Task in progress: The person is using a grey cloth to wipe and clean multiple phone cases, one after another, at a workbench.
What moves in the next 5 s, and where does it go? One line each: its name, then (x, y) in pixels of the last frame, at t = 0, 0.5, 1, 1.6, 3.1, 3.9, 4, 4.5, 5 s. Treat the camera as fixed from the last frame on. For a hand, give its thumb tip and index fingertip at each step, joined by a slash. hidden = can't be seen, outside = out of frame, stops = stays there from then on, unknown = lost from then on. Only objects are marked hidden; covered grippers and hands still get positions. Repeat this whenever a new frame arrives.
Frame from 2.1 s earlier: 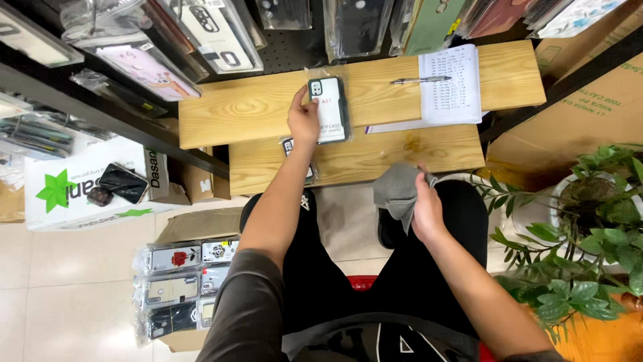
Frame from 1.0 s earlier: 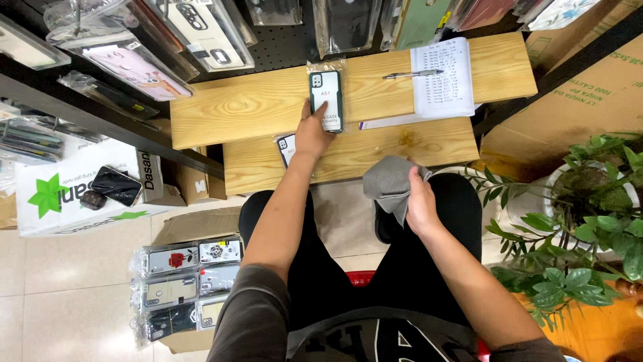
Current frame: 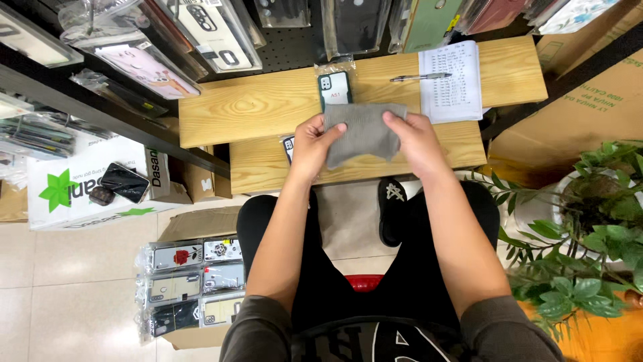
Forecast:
grey cloth: (364, 132) (360, 149) (385, 125) (381, 128) (402, 124) (348, 112) (342, 118) (317, 149) (373, 138)
navy-edged A51 phone case in plastic wrap: (289, 150) (289, 150) (297, 155) (298, 159) (361, 121) (343, 174) (339, 176) (312, 118) (315, 124)
left hand: (345, 129)/(342, 123) (342, 134)/(340, 134) (326, 166)/(309, 162) (305, 174)/(289, 164) (360, 131)/(352, 108) (332, 139)/(350, 121) (318, 130)/(348, 116) (289, 114)/(301, 110) (298, 113)/(307, 101)
right hand: (384, 113)/(380, 117) (377, 139)/(365, 136) (403, 118)/(398, 112) (400, 117)/(396, 115) (373, 121)/(376, 113) (340, 156)/(335, 121) (333, 163)/(329, 128) (314, 189)/(304, 161) (393, 118)/(385, 124)

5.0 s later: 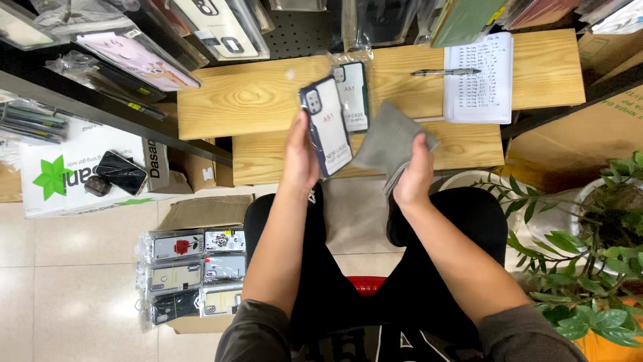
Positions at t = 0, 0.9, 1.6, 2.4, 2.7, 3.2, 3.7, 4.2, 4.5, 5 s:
grey cloth: (390, 144) (338, 146) (363, 163) (389, 149) (407, 127) (367, 160) (394, 135) (386, 128) (399, 126) (383, 131)
navy-edged A51 phone case in plastic wrap: (327, 127) (325, 115) (315, 109) (346, 118) (358, 124) (329, 115) (354, 144) (339, 135) (342, 128) (347, 132)
left hand: (307, 111)/(318, 97) (305, 117)/(315, 99) (294, 110)/(297, 93) (358, 129)/(354, 114) (370, 140)/(366, 125) (346, 130)/(337, 115) (367, 159)/(368, 145) (352, 148)/(342, 121) (348, 144)/(351, 127) (357, 155)/(359, 134)
right hand: (416, 124)/(404, 127) (325, 194)/(315, 166) (383, 140)/(371, 134) (400, 132)/(396, 125) (421, 115)/(416, 106) (374, 137)/(372, 142) (391, 143)/(389, 113) (383, 127)/(372, 132) (411, 129)/(402, 125) (379, 134)/(365, 144)

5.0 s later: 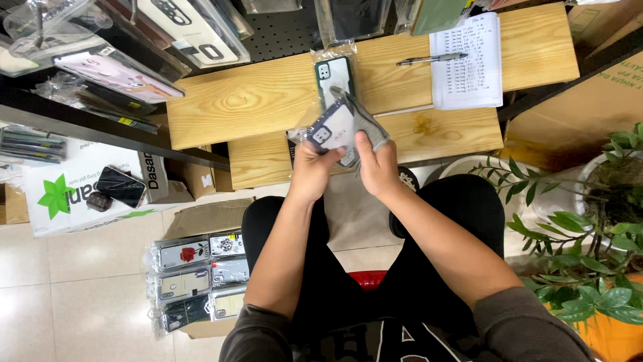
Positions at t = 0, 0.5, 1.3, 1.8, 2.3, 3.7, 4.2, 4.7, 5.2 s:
grey cloth: (368, 126) (365, 136) (373, 131) (365, 132) (340, 147) (324, 175) (371, 118) (324, 167) (355, 133)
navy-edged A51 phone case in plastic wrap: (334, 129) (301, 114) (320, 114) (303, 121) (331, 106) (326, 123) (354, 172) (321, 123) (348, 178)
left hand: (345, 152)/(345, 130) (312, 127)/(296, 105) (338, 123)/(332, 115) (292, 114)/(292, 103) (308, 121)/(341, 117) (314, 119)/(319, 111) (355, 143)/(363, 130) (313, 128)/(334, 132) (346, 143)/(362, 136)
right hand: (364, 128)/(352, 140) (373, 119)/(369, 123) (371, 119)/(363, 124) (353, 163)/(347, 132) (314, 186)/(312, 148) (320, 214)/(305, 186) (370, 138)/(361, 108) (322, 211)/(309, 180) (356, 163)/(345, 129)

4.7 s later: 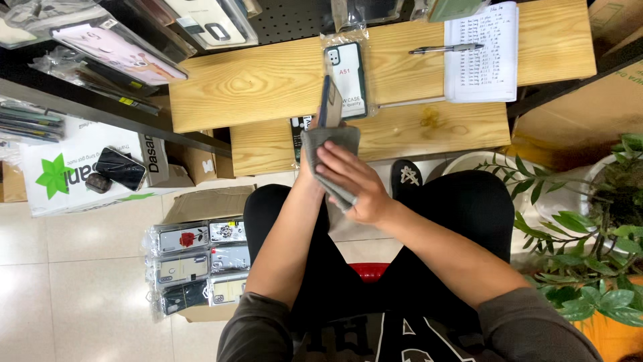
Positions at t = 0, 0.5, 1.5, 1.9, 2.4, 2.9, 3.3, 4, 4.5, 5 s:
grey cloth: (332, 156) (365, 122) (359, 118) (363, 117) (371, 125) (356, 125) (375, 128) (354, 137) (392, 109) (354, 130)
navy-edged A51 phone case in plastic wrap: (329, 111) (354, 168) (347, 172) (352, 169) (358, 165) (355, 191) (356, 174) (353, 195) (366, 182) (356, 203)
left hand: (320, 115)/(341, 121) (355, 133)/(370, 126) (354, 142)/(366, 127) (354, 144)/(366, 133) (360, 158)/(372, 130) (357, 148)/(363, 118) (355, 161)/(353, 108) (362, 165)/(367, 133) (367, 175)/(375, 114) (356, 166)/(358, 111)
right hand: (328, 201)/(315, 169) (364, 153)/(354, 118) (344, 162)/(336, 130) (346, 163)/(338, 124) (371, 123)/(362, 108) (341, 173)/(328, 139) (381, 142)/(360, 124) (349, 176)/(326, 141) (394, 110)/(383, 103) (339, 180)/(324, 144)

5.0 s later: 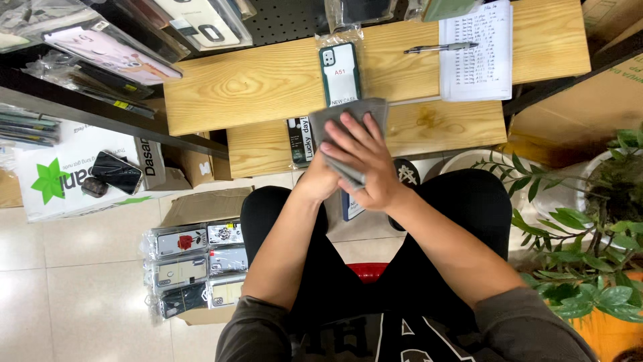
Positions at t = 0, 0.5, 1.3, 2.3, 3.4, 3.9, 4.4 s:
grey cloth: (348, 131) (365, 127) (355, 123) (326, 140) (350, 165) (378, 138) (393, 111)
navy-edged A51 phone case in plastic wrap: (352, 203) (346, 186) (349, 184) (323, 196) (282, 109) (320, 98) (333, 106)
left hand: (352, 166)/(353, 111) (338, 175)/(341, 126) (333, 151)/(343, 117) (284, 105)/(309, 82) (231, 101)/(247, 87) (327, 118)/(325, 130) (340, 124)/(336, 148)
right hand: (334, 180)/(318, 145) (376, 153)/(353, 128) (346, 155)/(333, 126) (317, 189)/(300, 160) (348, 153)/(336, 161) (381, 116)/(380, 121) (398, 117)/(397, 78)

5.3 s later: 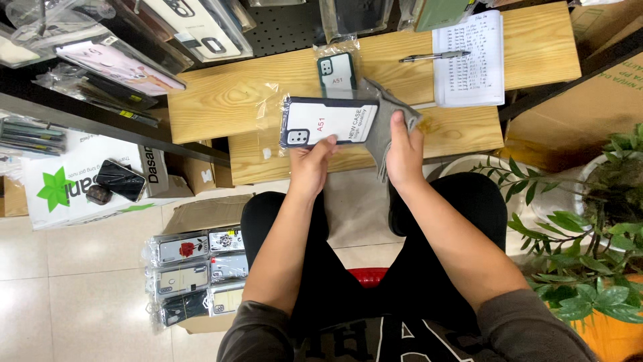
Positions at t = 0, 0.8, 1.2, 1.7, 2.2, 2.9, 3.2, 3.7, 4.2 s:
grey cloth: (388, 123) (384, 115) (393, 134) (331, 149) (375, 115) (345, 160) (390, 114) (331, 159) (349, 137)
navy-edged A51 phone case in plastic wrap: (330, 123) (333, 128) (333, 113) (317, 112) (365, 168) (315, 126) (362, 150) (317, 116) (348, 109)
left hand: (336, 134)/(328, 123) (336, 141)/(325, 123) (332, 123)/(324, 114) (285, 120)/(331, 102) (364, 158)/(370, 127) (305, 137)/(312, 119) (347, 162)/(354, 147) (297, 120)/(286, 90) (306, 137)/(328, 99)
right hand: (398, 106)/(387, 109) (393, 103)/(380, 111) (370, 115)/(373, 113) (313, 206)/(297, 172) (369, 129)/(363, 90) (341, 171)/(337, 142) (392, 126)/(385, 93) (328, 206)/(316, 170) (334, 178)/(326, 143)

